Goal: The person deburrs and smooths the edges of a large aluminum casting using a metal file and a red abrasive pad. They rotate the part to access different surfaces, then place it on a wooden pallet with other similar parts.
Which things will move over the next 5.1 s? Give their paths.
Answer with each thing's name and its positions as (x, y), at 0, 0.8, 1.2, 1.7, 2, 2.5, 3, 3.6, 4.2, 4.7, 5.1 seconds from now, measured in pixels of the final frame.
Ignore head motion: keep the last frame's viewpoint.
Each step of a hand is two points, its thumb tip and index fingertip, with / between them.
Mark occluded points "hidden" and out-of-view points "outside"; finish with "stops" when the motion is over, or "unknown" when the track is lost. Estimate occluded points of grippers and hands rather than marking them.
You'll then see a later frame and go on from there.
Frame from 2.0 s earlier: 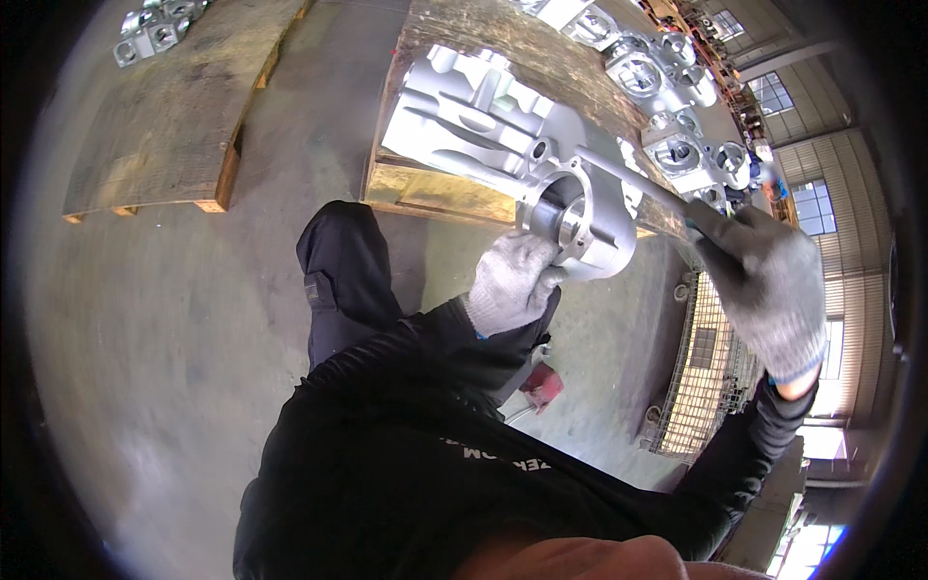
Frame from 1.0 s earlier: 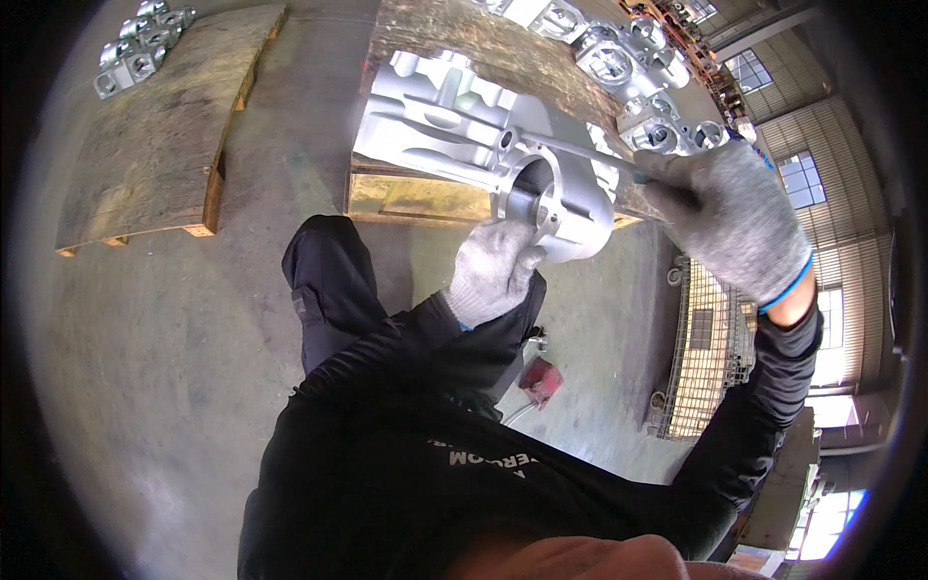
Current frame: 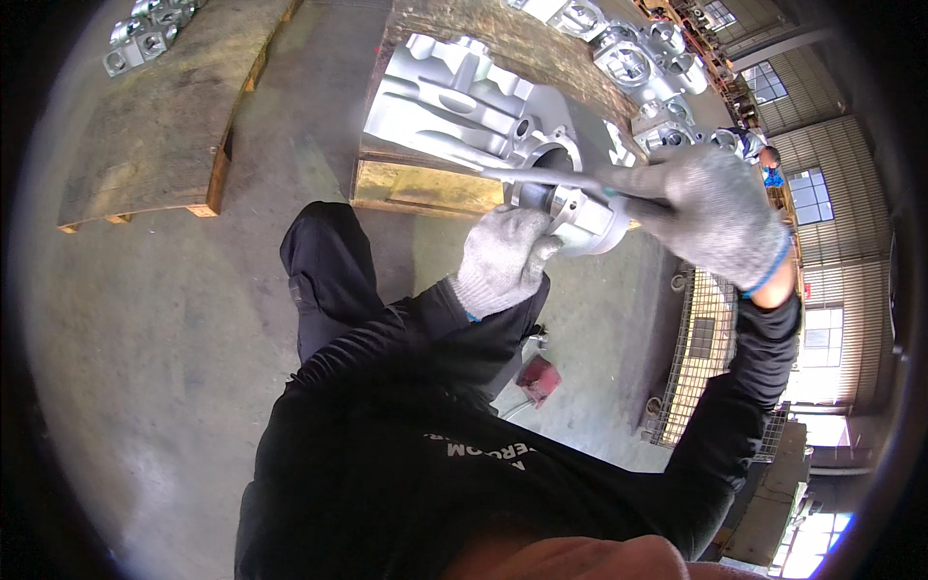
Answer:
large aluminum casting: (497, 139) (503, 130) (508, 128) (512, 125) (514, 111) (509, 87) (513, 93) (527, 101) (503, 108) (510, 110) (537, 109)
metal hand file: (580, 181) (615, 173) (594, 164) (618, 139) (607, 99) (608, 44) (603, 31) (588, 34) (618, 63) (575, 92) (592, 107)
left hand: (560, 243)/(547, 227) (561, 229)/(549, 215) (558, 218)/(553, 200) (574, 183)/(563, 166) (595, 134)/(572, 129) (590, 53)/(573, 52) (588, 50)/(578, 54) (581, 49)/(564, 44) (389, 85)/(378, 49) (393, 107)/(384, 75) (524, 46)/outside
right hand: (646, 207)/(622, 185) (658, 185)/(644, 153) (655, 192)/(638, 149) (671, 166)/(660, 137) (672, 124)/(652, 95) (647, 74)/(636, 54) (648, 64)/(645, 57) (618, 60)/(614, 37) (635, 75)/(622, 57) (636, 130)/(610, 101) (646, 156)/(630, 122)

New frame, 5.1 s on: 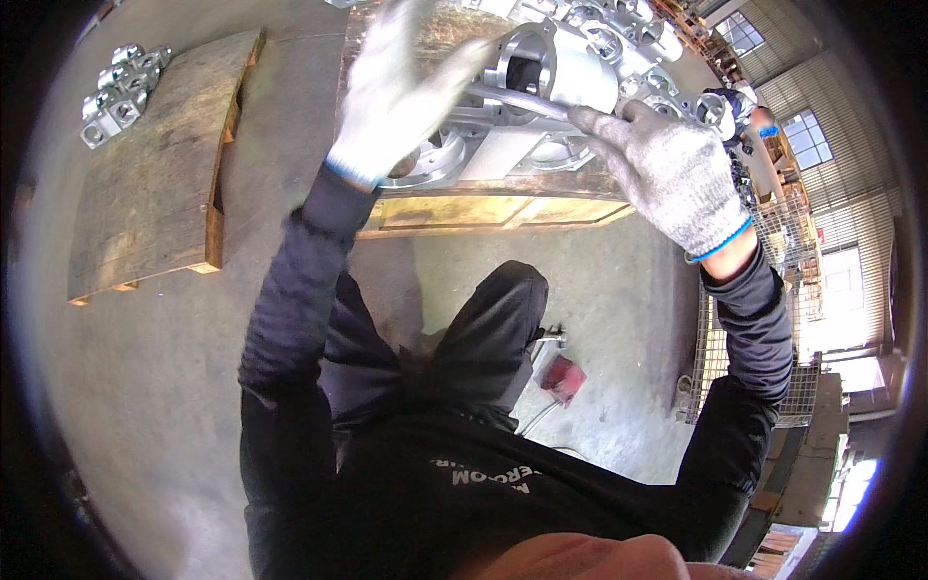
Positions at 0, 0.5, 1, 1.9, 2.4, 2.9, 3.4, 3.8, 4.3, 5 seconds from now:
metal hand file: (551, 109) (598, 121) (560, 119) (577, 74) (577, 31) (552, 23) (586, 105) (566, 123) (554, 126) (523, 127)
left hand: (465, 58)/outside (555, 38)/outside (515, 34)/outside (392, 87)/(377, 83) (390, 84)/(376, 86) (391, 86)/(378, 88) (397, 84)/(376, 91) (390, 129)/(384, 97) (389, 139)/(383, 106) (383, 143)/(381, 107)
right hand: (621, 151)/(596, 117) (650, 149)/(623, 126) (627, 170)/(597, 144) (637, 115)/(614, 86) (625, 50)/(606, 27) (613, 40)/(586, 18) (628, 124)/(608, 100) (602, 172)/(582, 140) (597, 190)/(577, 156) (554, 189)/(540, 155)

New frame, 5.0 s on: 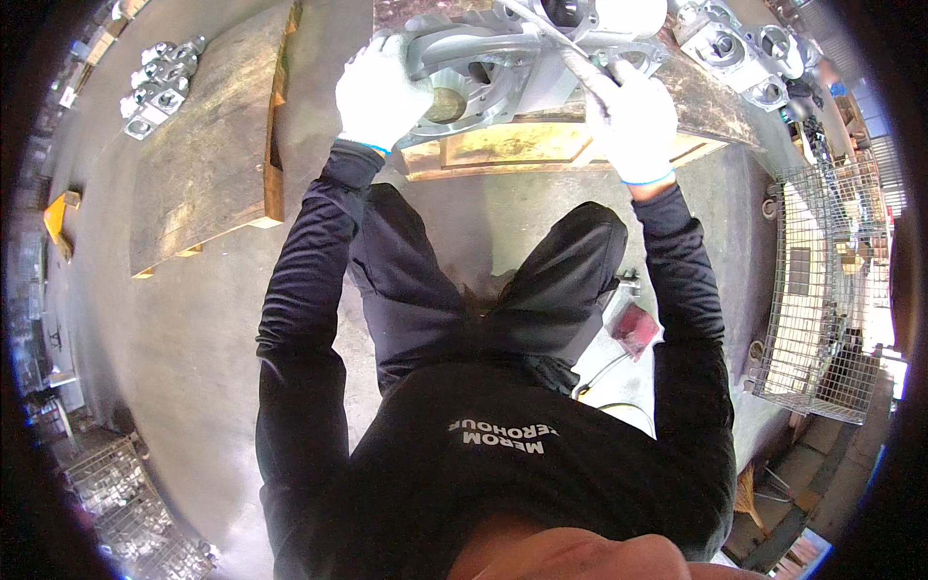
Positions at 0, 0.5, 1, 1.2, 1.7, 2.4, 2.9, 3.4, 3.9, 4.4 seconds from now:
large aluminum casting: (534, 61) (534, 56) (526, 54) (528, 52) (520, 46) (525, 47) (514, 47) (516, 50) (515, 41) (517, 43)
metal hand file: (563, 41) (569, 68) (543, 79) (538, 62) (537, 80) (497, 77) (454, 50) (450, 82) (416, 70) (421, 88)
left hand: (415, 73)/(408, 39) (411, 73)/(406, 31) (410, 75)/(406, 38) (414, 75)/(408, 41) (427, 69)/(417, 35) (436, 74)/(418, 36) (428, 116)/(380, 74) (425, 109)/(389, 76) stops
right hand: (608, 108)/(585, 68) (596, 111)/(576, 76) (548, 118)/(551, 87) (546, 118)/(551, 86) (538, 114)/(544, 74) (497, 112)/(503, 68) (484, 128)/(484, 83) (463, 121)/(457, 76) (454, 124)/(445, 83) (450, 129)/(430, 91)

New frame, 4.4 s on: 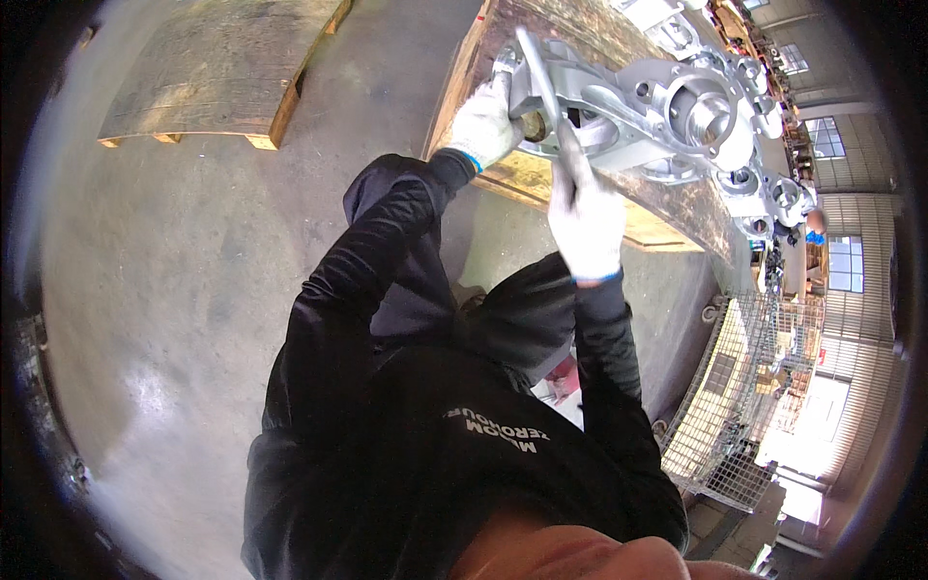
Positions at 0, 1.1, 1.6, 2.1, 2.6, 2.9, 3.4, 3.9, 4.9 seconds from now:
metal hand file: (552, 107) (655, 181) (684, 161) (683, 160) (674, 156) (670, 161) (689, 166) (633, 126) (617, 122)
left hand: (516, 116)/(505, 70) (640, 144)/(636, 150) (657, 152)/(655, 140) (664, 135)/(657, 146) (657, 138)/(650, 139) (651, 137)/(649, 151) (656, 122)/(645, 145) (600, 122)/(594, 94) (557, 104)/(581, 73)
right hand: (554, 154)/(559, 114) (669, 224)/(662, 204) (711, 193)/(700, 172) (718, 190)/(703, 171) (712, 200)/(698, 180) (709, 199)/(696, 183) (725, 211)/(719, 172) (644, 100)/(651, 102) (632, 95)/(640, 94)

